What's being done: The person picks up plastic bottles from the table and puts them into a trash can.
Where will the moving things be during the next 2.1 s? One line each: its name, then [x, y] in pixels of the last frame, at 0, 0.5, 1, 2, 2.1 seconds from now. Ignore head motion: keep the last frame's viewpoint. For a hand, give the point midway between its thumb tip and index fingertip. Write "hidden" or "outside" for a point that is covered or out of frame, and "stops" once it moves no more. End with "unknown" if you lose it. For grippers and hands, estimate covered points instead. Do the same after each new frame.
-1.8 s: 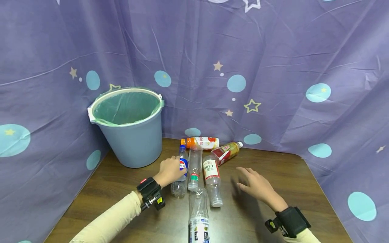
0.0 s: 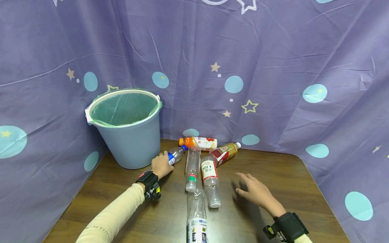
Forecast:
blue-capped Pepsi bottle: [171, 159] [169, 159] [173, 151] [165, 69] hidden
left hand: [172, 163] [171, 163] [175, 154] [170, 70] unknown

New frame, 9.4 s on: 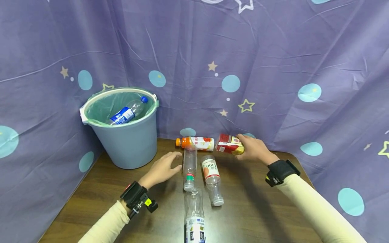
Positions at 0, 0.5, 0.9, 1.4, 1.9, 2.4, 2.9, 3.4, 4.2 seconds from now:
red and yellow label bottle: [236, 146] [231, 151] [224, 158] [213, 164] [208, 167] [205, 167] [196, 160] [178, 132] hidden
left hand: [185, 161] [192, 150] [203, 152] [215, 162] [211, 165] [206, 164] [195, 162] [176, 134] unknown
right hand: [240, 149] [235, 154] [228, 159] [218, 165] [211, 169] [209, 168] [211, 165] [225, 161] unknown

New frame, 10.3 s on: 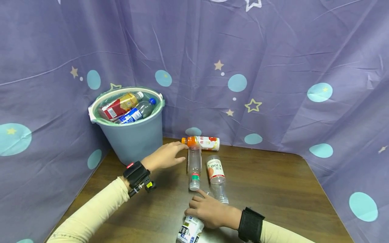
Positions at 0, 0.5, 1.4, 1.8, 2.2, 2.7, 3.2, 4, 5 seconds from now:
clear bottle with white and navy label: [195, 218] [200, 202] [215, 166] [216, 165] [213, 166] [209, 167] [197, 164] [164, 102] hidden
left hand: [190, 154] [190, 153] [209, 159] [212, 166] [209, 168] [205, 169] [192, 164] [160, 105] unknown
right hand: [198, 219] [207, 200] [219, 168] [218, 167] [215, 168] [212, 169] [217, 169] [230, 178] unknown

